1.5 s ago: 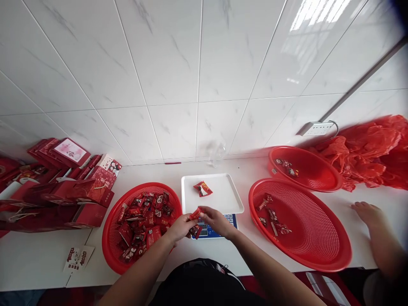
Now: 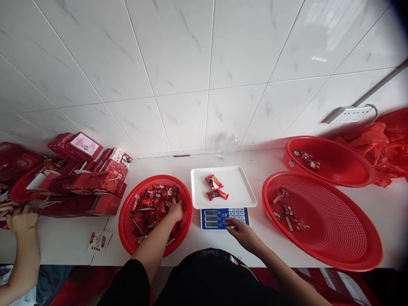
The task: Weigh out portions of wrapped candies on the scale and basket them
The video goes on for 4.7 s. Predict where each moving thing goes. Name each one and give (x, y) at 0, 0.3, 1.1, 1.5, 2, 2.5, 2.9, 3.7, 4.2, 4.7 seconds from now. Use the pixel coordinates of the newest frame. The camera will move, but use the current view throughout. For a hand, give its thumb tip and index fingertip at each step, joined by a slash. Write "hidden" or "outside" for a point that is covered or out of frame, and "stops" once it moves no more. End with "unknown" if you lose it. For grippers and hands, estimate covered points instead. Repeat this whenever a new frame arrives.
small red wrapped candies: hidden hidden (204, 223) (208, 195) (211, 194) stops
dark red wrapped candy: hidden hidden (210, 210) (229, 190) stops
bright red candy packet: hidden hidden hidden hidden hidden hidden hidden hidden (192, 210) (215, 228)
right hand: (226, 227)/(223, 221) (225, 227)/(222, 221) (213, 216)/(210, 209) (230, 196)/(231, 189) (227, 204)/(226, 197) (225, 209)/(223, 205) (224, 227)/(223, 225) (225, 231)/(223, 228) (219, 223)/(216, 222) (219, 226)/(222, 233)

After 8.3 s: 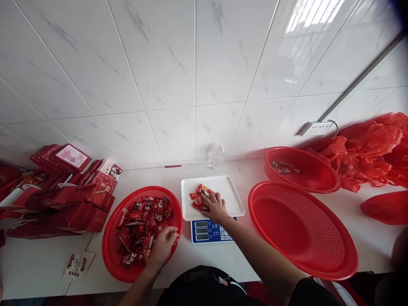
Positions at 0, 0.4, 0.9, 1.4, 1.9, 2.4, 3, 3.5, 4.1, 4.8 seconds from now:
handful of assorted wrapped candies: (205, 197) (207, 193) (265, 198) (282, 233) stops
handful of small red candies: (196, 201) (196, 201) (196, 201) (201, 201) (191, 198) (227, 196) (259, 210) stops
bunch of red candy packets: hidden hidden hidden hidden hidden hidden hidden hidden (158, 207) (192, 213)
left hand: (179, 232)/(178, 231) (180, 231)/(180, 230) (177, 224)/(177, 223) (178, 245)/(175, 234) (177, 251)/(173, 240) (166, 236)/(166, 226) (170, 217)/(173, 213) (168, 224)/(168, 212) (162, 214)/(166, 207) (188, 211)/(185, 203)
right hand: (203, 211)/(202, 193) (213, 200)/(205, 194) (267, 206)/(263, 200) (214, 212)/(212, 201) (189, 199)/(190, 195) (223, 193)/(226, 197) (260, 205)/(264, 200) (237, 212)/(236, 205) (230, 218)/(227, 213) (201, 216)/(196, 213)

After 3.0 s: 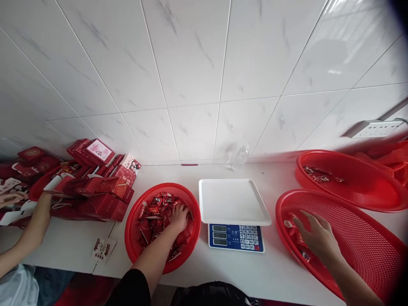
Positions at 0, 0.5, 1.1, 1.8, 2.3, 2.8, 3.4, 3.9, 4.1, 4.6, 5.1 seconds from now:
bunch of red candy packets: hidden hidden (174, 205) (212, 217) (225, 201) (230, 204) stops
red candy packet with white emblem: hidden hidden hidden hidden hidden hidden hidden hidden (173, 217) (229, 230) (245, 219)
left hand: (186, 216)/(189, 212) (184, 223)/(184, 211) (178, 212)/(182, 206) (209, 214)/(205, 205) (221, 198)/(214, 188) (219, 199)/(215, 188) (186, 235)/(186, 223) (180, 223)/(181, 218) (178, 218)/(177, 214) (230, 234)/(227, 226) (205, 215)/(203, 211)
right hand: (293, 217)/(296, 211) (264, 222)/(262, 213) (254, 227)/(251, 220) (223, 222)/(217, 218) (249, 210)/(248, 210) (246, 213)/(246, 211) (249, 212)/(245, 202) (247, 235)/(241, 226) (257, 248)/(256, 250) (282, 224)/(268, 218) (247, 220)/(243, 215)

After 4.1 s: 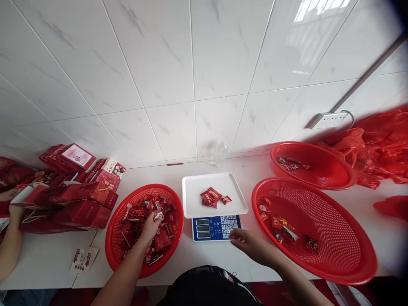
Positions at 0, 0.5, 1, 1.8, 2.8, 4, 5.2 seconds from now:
red plastic mesh basket: (313, 166) (313, 166) (313, 166) (313, 166) (313, 166) (313, 166) (337, 247)
red candy packet with white emblem: (158, 217) (207, 221) (224, 209) (222, 206) stops
dark red candy packet: hidden hidden hidden hidden hidden (232, 215) (216, 202)
left hand: (162, 217)/(162, 213) (207, 224)/(206, 218) (187, 210)/(186, 207) (172, 232)/(174, 218) (167, 230)/(169, 219) (207, 210)/(206, 199) (182, 235)/(180, 215)
right hand: (232, 234)/(232, 237) (249, 208)/(239, 205) (226, 210)/(224, 206) (228, 213)/(226, 206) (224, 228)/(221, 223) (232, 210)/(232, 211) (262, 221)/(269, 209)

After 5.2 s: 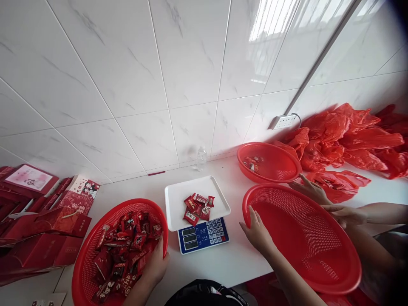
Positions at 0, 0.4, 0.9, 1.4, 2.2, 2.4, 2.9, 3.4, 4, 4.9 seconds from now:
red plastic mesh basket: (300, 235) (290, 229) (280, 223) stops
bunch of red candy packets: (195, 203) (195, 203) (195, 203) (191, 201) (231, 191) (260, 207) (272, 227) (272, 227) (272, 227) hidden
red candy packet with white label: (191, 218) (191, 218) (191, 218) (191, 218) (191, 218) (191, 218) (191, 218) (176, 200) (195, 191) hidden
left hand: (166, 252)/(163, 229) (153, 266)/(156, 241) (162, 269)/(158, 241) (162, 262)/(157, 242) (161, 263)/(157, 242) (161, 263)/(157, 242) (159, 265)/(156, 242) (160, 264)/(156, 243) (162, 260)/(156, 242) (151, 236)/(157, 227)
right hand: (242, 220)/(247, 207) (239, 218)/(240, 206) (191, 224)/(187, 205) (186, 217)/(188, 200) (227, 190)/(227, 186) (255, 205)/(260, 198) (193, 205)/(200, 194) (183, 208)/(184, 199) (204, 195)/(204, 191) (283, 148)/(269, 147)

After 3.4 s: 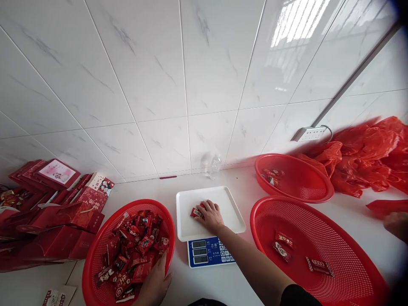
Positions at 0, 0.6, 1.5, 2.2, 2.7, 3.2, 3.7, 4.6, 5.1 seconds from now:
red candy packet with white label: (197, 213) (221, 207) hidden hidden hidden hidden hidden hidden hidden
left hand: (168, 275)/(166, 250) (171, 271)/(166, 249) (161, 242)/(167, 233) (145, 238)/(147, 224) (151, 248)/(160, 240) (159, 237)/(153, 222) (158, 229)/(147, 218) (155, 243)/(157, 240) (164, 231)/(159, 216)
right hand: (196, 217)/(196, 207) (219, 206)/(219, 202) (318, 166)/(297, 162) (214, 243)/(206, 232) (217, 244)/(209, 233) (215, 250)/(207, 239) (215, 255)/(207, 243) (214, 263)/(206, 248) (218, 226)/(218, 212)

